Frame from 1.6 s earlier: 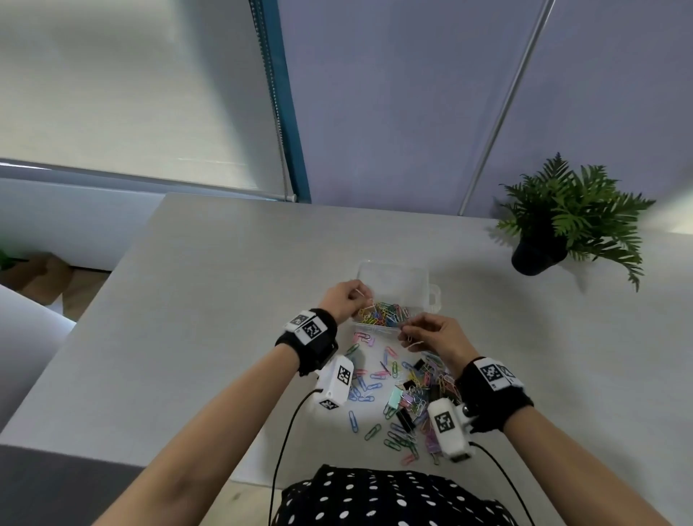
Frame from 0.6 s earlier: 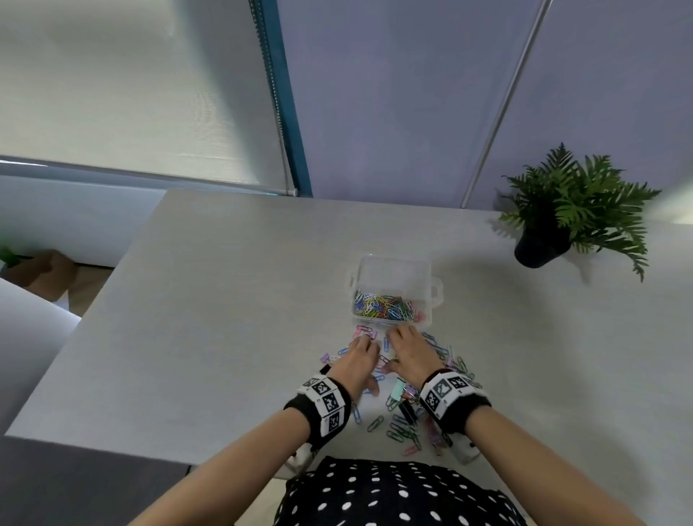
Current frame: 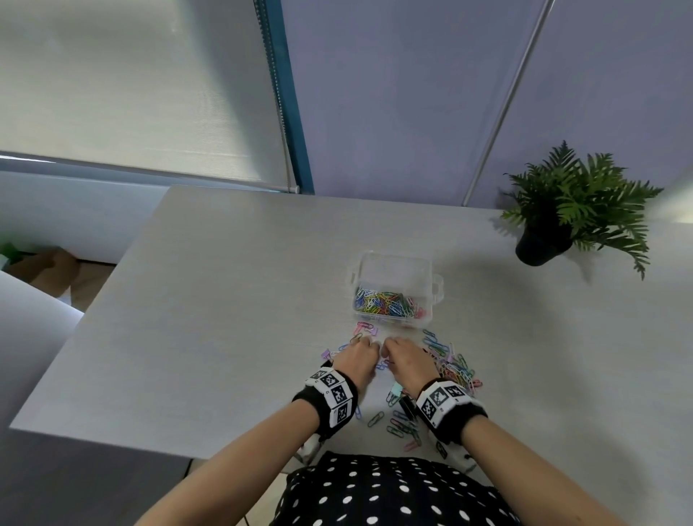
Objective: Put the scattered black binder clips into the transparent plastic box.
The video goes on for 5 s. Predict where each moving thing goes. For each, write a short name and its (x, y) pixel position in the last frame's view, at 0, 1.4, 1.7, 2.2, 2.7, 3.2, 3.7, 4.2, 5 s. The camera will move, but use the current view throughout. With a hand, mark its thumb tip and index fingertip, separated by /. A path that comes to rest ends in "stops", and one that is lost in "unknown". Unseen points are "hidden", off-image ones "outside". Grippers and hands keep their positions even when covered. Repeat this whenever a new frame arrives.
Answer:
left hand: (372, 363)/(374, 352) (331, 350)/(334, 343) (340, 376)/(336, 359) (317, 357)/(321, 356) (323, 354)/(338, 362) (347, 390)/(377, 382) (352, 388)/(358, 380) (356, 382)/(355, 379) (363, 285)/(370, 288)
right hand: (388, 358)/(384, 351) (364, 354)/(343, 334) (376, 397)/(371, 375) (385, 365)/(386, 363) (387, 357)/(390, 349) (383, 352)/(386, 347) (390, 312)/(395, 309) (378, 342)/(372, 338) (377, 365)/(368, 362)

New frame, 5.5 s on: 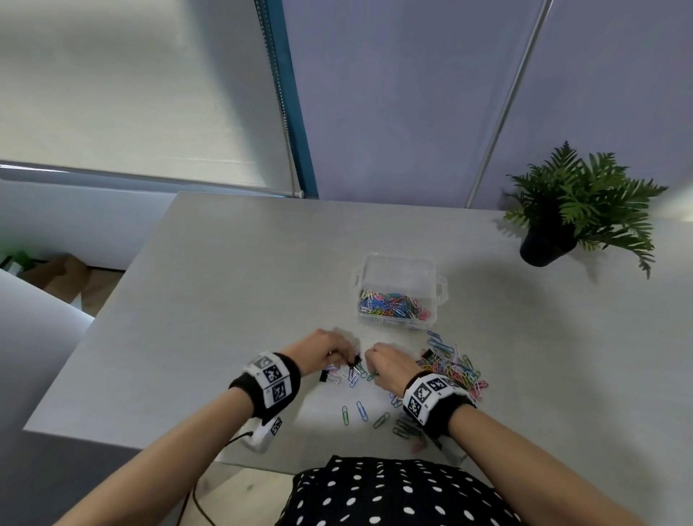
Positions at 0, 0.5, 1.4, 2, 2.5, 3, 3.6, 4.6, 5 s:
medium black binder clip: (355, 360) (400, 337) stops
left hand: (340, 356)/(350, 359) (356, 411)/(374, 405) (382, 412)/(384, 397) (328, 402)/(331, 403) (341, 413)/(350, 405) (350, 408)/(356, 398) (380, 288)/(385, 291) (358, 381)/(355, 352) (356, 380)/(355, 374)
right hand: (380, 367)/(373, 366) (391, 328)/(391, 323) (400, 388)/(395, 380) (395, 384)/(394, 385) (404, 314)/(406, 308) (414, 307)/(407, 305) (373, 380)/(363, 371) (368, 379)/(360, 353) (367, 375)/(369, 369)

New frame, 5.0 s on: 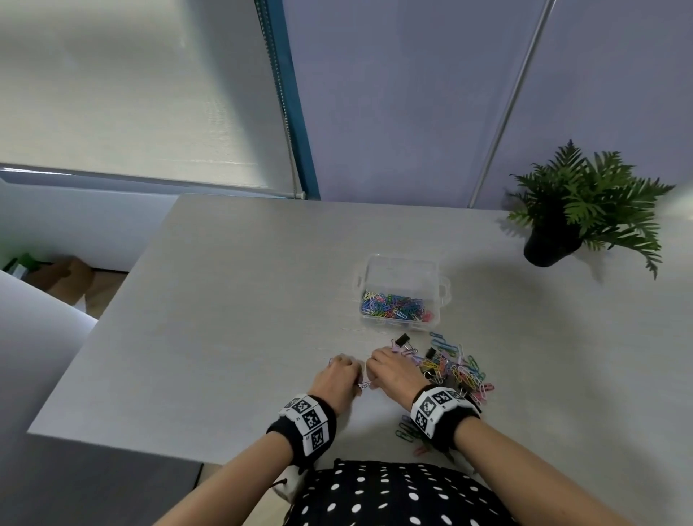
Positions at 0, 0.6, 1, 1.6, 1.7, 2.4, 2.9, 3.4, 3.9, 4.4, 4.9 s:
left hand: (358, 382)/(357, 376) (372, 308)/(368, 307) (376, 298)/(385, 294) (339, 362)/(339, 360) (336, 357)/(338, 350) (324, 369)/(331, 368) (328, 364)/(340, 365) (342, 370)/(351, 366) (338, 364)/(342, 366) (338, 327)/(346, 328) (360, 299)/(374, 290)
right hand: (369, 378)/(372, 371) (403, 306)/(404, 306) (412, 308)/(405, 308) (400, 369)/(399, 350) (403, 365)/(398, 350) (380, 389)/(379, 360) (387, 372)/(390, 367) (392, 391)/(387, 373) (388, 382)/(382, 373) (407, 413)/(398, 402) (409, 294)/(411, 297)

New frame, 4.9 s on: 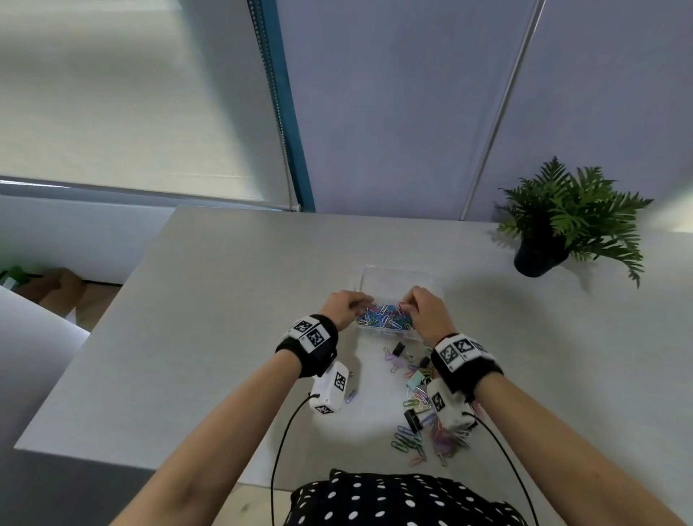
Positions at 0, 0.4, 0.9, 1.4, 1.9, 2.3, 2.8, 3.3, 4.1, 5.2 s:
large black binder clip: (413, 421) (413, 420) (415, 420) (416, 419) (410, 408) (356, 425) stops
wide black binder clip: hidden hidden hidden (449, 393) (449, 393) (449, 393) (449, 393) (449, 393) (387, 387) (399, 346)
left hand: (355, 309)/(368, 300) (297, 375)/(307, 376) (318, 385)/(318, 383) (395, 429)/(409, 417) (398, 425)/(400, 418) (385, 411)/(380, 406) (380, 314)/(380, 309) (420, 396)/(439, 378) (378, 399)/(380, 378) (383, 366)/(385, 364)
right hand: (403, 304)/(405, 307) (360, 360)/(351, 356) (378, 400)/(378, 400) (431, 458)/(421, 435) (417, 438)/(420, 430) (416, 430)/(422, 429) (406, 318)/(414, 316) (450, 378)/(445, 354) (425, 403)/(431, 388) (431, 365)/(428, 359)

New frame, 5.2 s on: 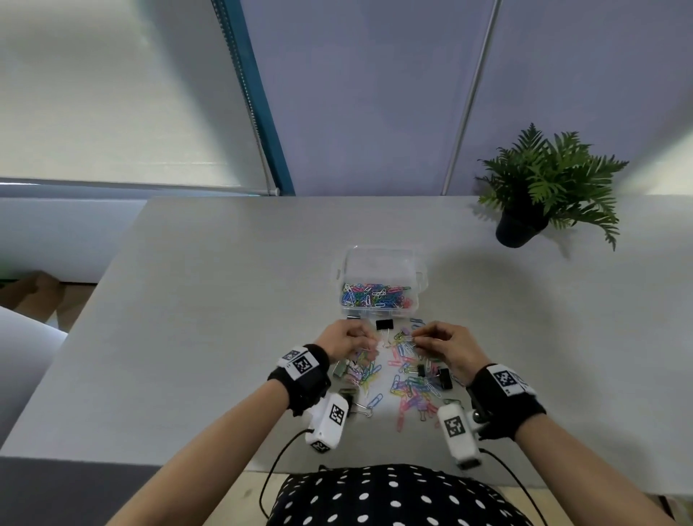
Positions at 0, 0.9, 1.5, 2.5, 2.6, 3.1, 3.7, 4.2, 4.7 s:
large black binder clip: (445, 379) (445, 379) (435, 369) (428, 363) stops
left hand: (370, 345)/(371, 343) (351, 313)/(370, 311) (401, 377)/(425, 364) (375, 352)/(382, 350) (370, 346)/(377, 343) (368, 313)/(372, 311) (349, 288)/(357, 282) (378, 368)/(393, 372) (403, 405)/(409, 367)
right hand: (417, 341)/(414, 335) (423, 339)/(417, 337) (435, 412)/(434, 383) (445, 396)/(448, 389) (446, 396)/(446, 390) (435, 389)/(440, 382) (442, 383)/(436, 384) (403, 302)/(401, 298) (461, 360)/(465, 344)

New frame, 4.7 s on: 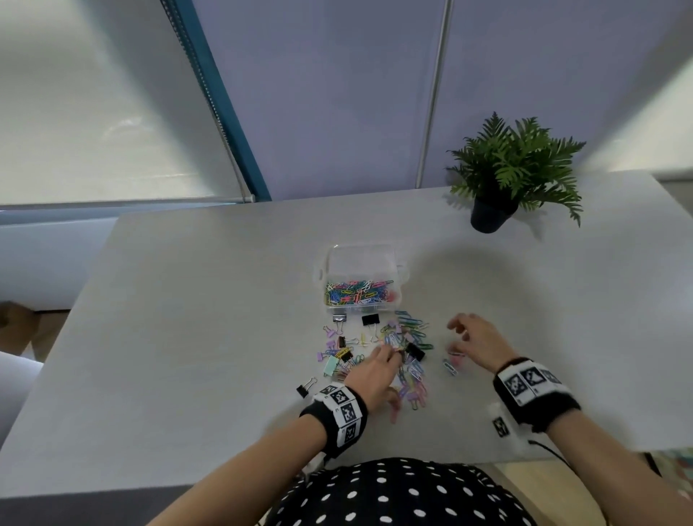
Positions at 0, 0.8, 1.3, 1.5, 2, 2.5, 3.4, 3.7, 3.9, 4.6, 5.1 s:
left hand: (395, 397)/(398, 359) (385, 362)/(386, 365) (350, 285)/(351, 284) (344, 291)/(357, 282) (368, 388)/(379, 378) (377, 384)/(378, 384) (376, 359)/(375, 357) (357, 300)/(357, 298) (343, 280)/(345, 278) (366, 365)/(358, 342) (358, 362)/(359, 357)
right hand: (447, 346)/(450, 331) (425, 374)/(427, 371) (386, 281)/(387, 276) (382, 282)/(378, 278) (430, 386)/(415, 371) (422, 383)/(413, 373) (420, 363)/(417, 357) (405, 299)/(403, 294) (385, 280)/(380, 278) (399, 386)/(374, 355) (405, 386)/(394, 378)

